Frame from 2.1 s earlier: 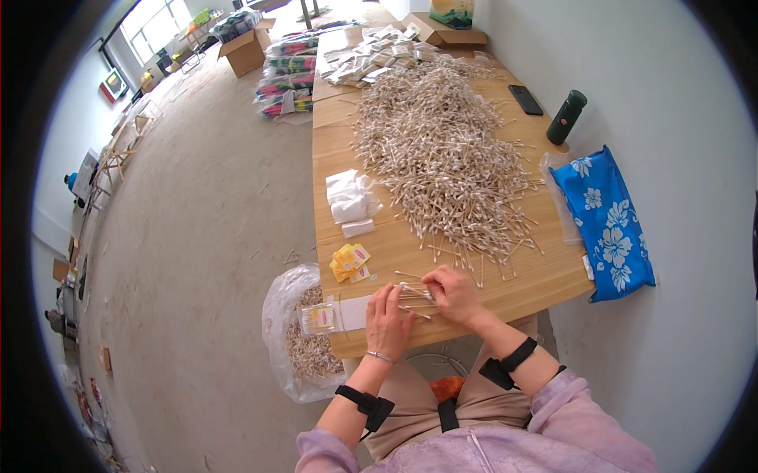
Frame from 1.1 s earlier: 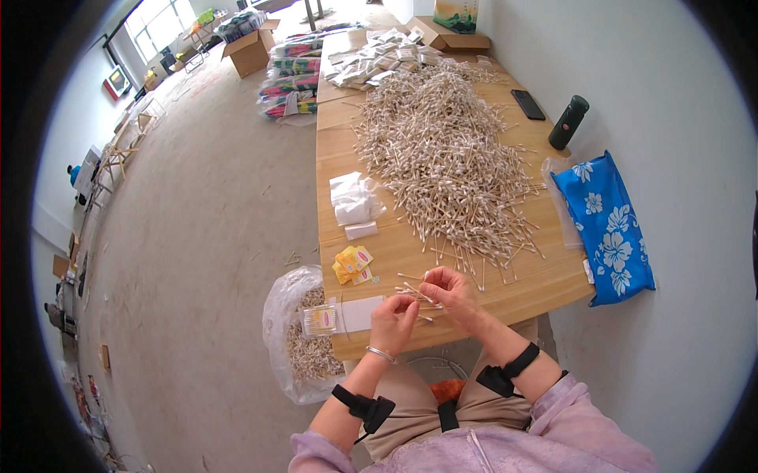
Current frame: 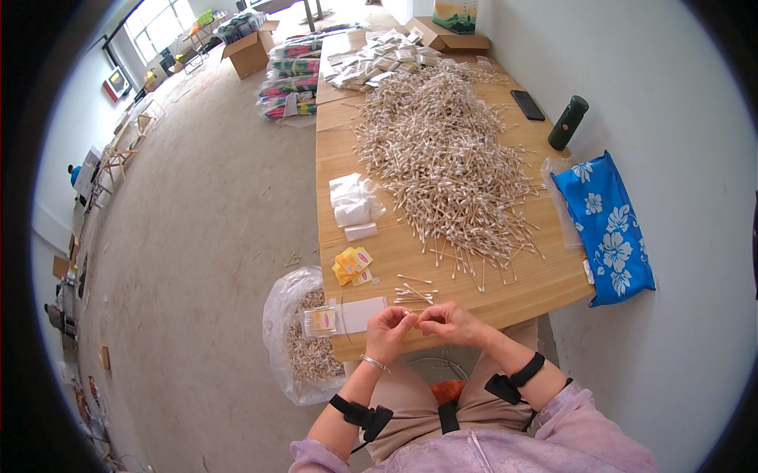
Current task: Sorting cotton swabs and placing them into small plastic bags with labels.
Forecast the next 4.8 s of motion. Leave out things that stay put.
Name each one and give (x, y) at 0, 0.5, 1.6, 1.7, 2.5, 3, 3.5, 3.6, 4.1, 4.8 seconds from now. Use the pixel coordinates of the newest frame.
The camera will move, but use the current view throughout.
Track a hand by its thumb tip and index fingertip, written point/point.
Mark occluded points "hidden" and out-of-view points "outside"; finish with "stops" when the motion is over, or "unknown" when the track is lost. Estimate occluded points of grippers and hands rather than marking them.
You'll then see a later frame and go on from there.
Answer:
left hand: (413, 315)/(411, 314) (415, 322)/(417, 312) (406, 302)/(407, 304) (408, 304)/(408, 306) (413, 320)/(399, 290) (418, 315)/(399, 271) (421, 317)/(403, 280) (421, 319)/(401, 280) (401, 304)/(385, 278) (387, 299)/(379, 281)
right hand: (420, 327)/(417, 327) (432, 284)/(435, 280) (420, 315)/(423, 312) (420, 318)/(422, 315) (429, 297)/(430, 290) (436, 278)/(433, 271) (427, 276)/(425, 276) (423, 285)/(421, 285) (420, 299)/(415, 286) (406, 325)/(413, 280)

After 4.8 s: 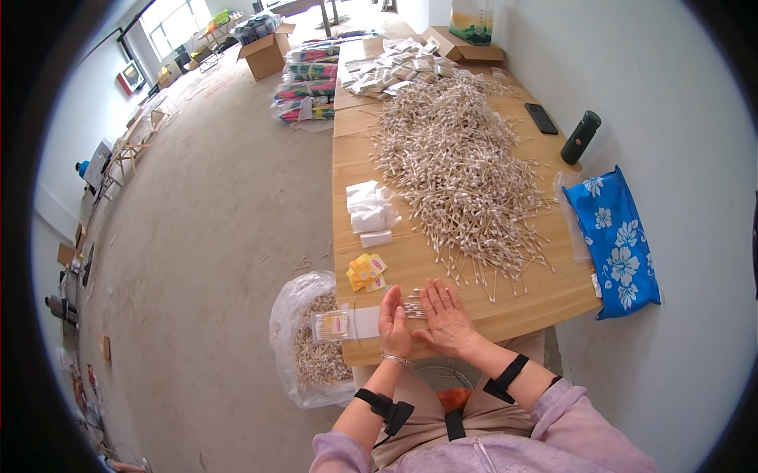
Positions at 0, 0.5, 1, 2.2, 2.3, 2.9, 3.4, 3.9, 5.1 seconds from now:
bunch of cotton swabs: (415, 307) (414, 304) (412, 303) (426, 307) (427, 306) (417, 306) (412, 309) (415, 306) (397, 333)
left hand: (398, 306)/(391, 288) (390, 299)/(384, 282) (391, 299)/(389, 283) (437, 334)/(419, 298) (439, 336)/(421, 298) (384, 302)/(381, 286) (378, 303)/(381, 286) unknown
right hand: (416, 332)/(424, 289) (423, 320)/(421, 287) (432, 294)/(433, 271) (452, 287)/(456, 279) (452, 283)/(455, 278) (433, 292)/(432, 289) (424, 307)/(416, 299) (428, 296)/(423, 281) (402, 311)/(408, 306)

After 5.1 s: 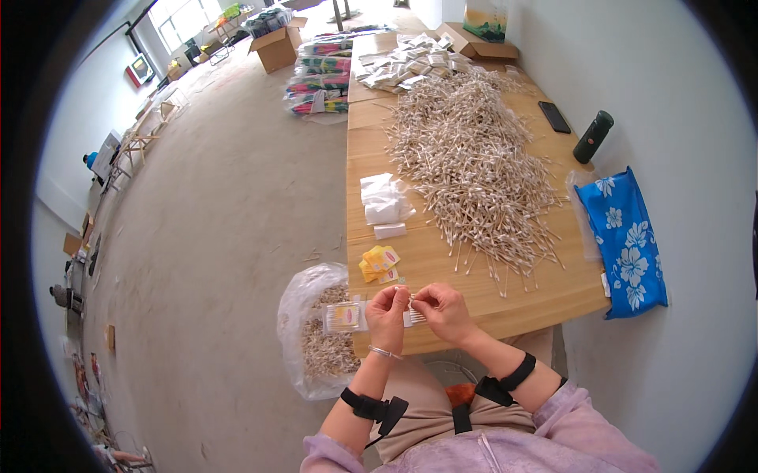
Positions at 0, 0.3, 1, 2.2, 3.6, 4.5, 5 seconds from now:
bunch of cotton swabs: (415, 316) (415, 316) (415, 316) (419, 289) (424, 302) stops
left hand: (401, 289)/(403, 287) (394, 297)/(396, 294) (290, 353)/(266, 345) (390, 296)/(395, 279) (429, 344)/(419, 318) (435, 345)/(420, 312) (434, 337)/(418, 305)
right hand: (414, 304)/(420, 299) (409, 307)/(410, 309) (427, 272)/(423, 282) (433, 292)/(430, 272) (417, 341)/(428, 290) (418, 336)/(430, 288) unknown

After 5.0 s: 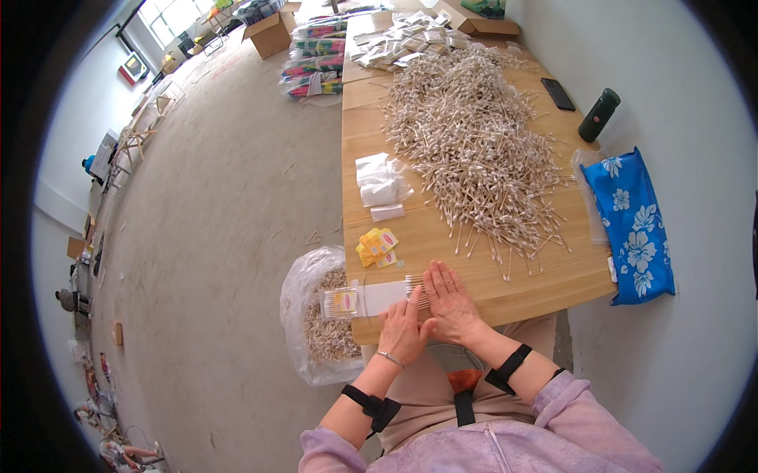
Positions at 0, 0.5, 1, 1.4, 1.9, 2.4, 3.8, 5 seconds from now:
bunch of cotton swabs: (418, 289) (418, 289) (420, 290) (422, 290) (418, 294) (393, 298) (383, 300) (374, 300)
left hand: (436, 322)/(418, 288) (435, 316)/(417, 286) (429, 309)/(415, 281) (424, 308)/(414, 273) (419, 299)/(410, 276) (368, 288)/(371, 272) (356, 289)/(363, 271) (332, 289)/(339, 290)

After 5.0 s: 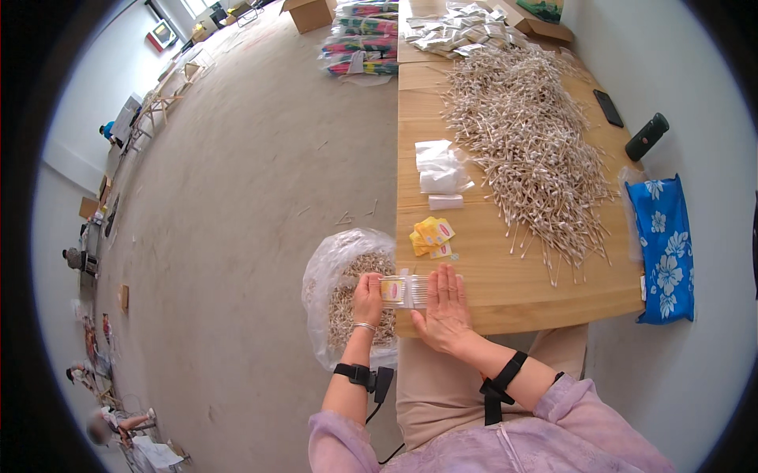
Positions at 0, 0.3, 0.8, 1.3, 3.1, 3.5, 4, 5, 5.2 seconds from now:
left hand: (372, 274)/(378, 275) (376, 274)/(386, 283) (376, 273)/(384, 282) (365, 271)/(377, 267) (487, 298)/(483, 267) (474, 287)/(476, 263) (475, 278)/(475, 272) (479, 290)/(474, 266) (476, 290)/(474, 269)

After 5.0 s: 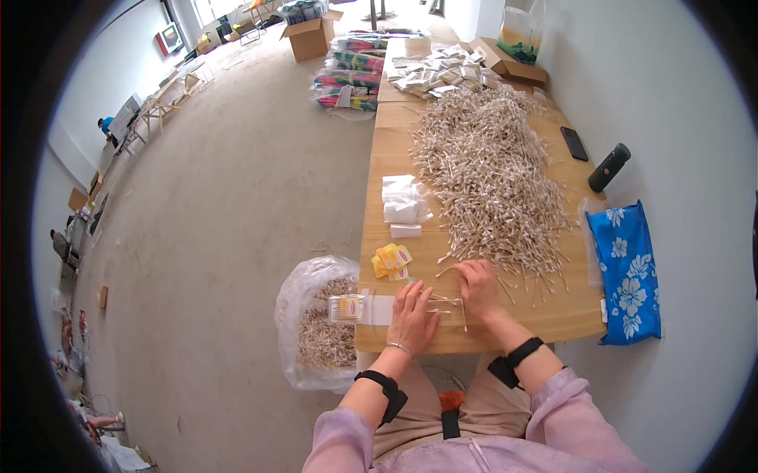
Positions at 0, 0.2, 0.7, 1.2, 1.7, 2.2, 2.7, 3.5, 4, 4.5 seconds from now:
left hand: (435, 313)/(429, 290) (432, 313)/(429, 293) (431, 314)/(429, 301) stops
right hand: (456, 278)/(454, 273) (455, 268)/(454, 265) (457, 288)/(455, 283) (496, 298)/(500, 293) (489, 302)/(493, 299) (459, 290)/(457, 286) (455, 277)/(457, 275) (452, 281)/(453, 280) (462, 278)/(462, 278) (450, 294)/(454, 288)

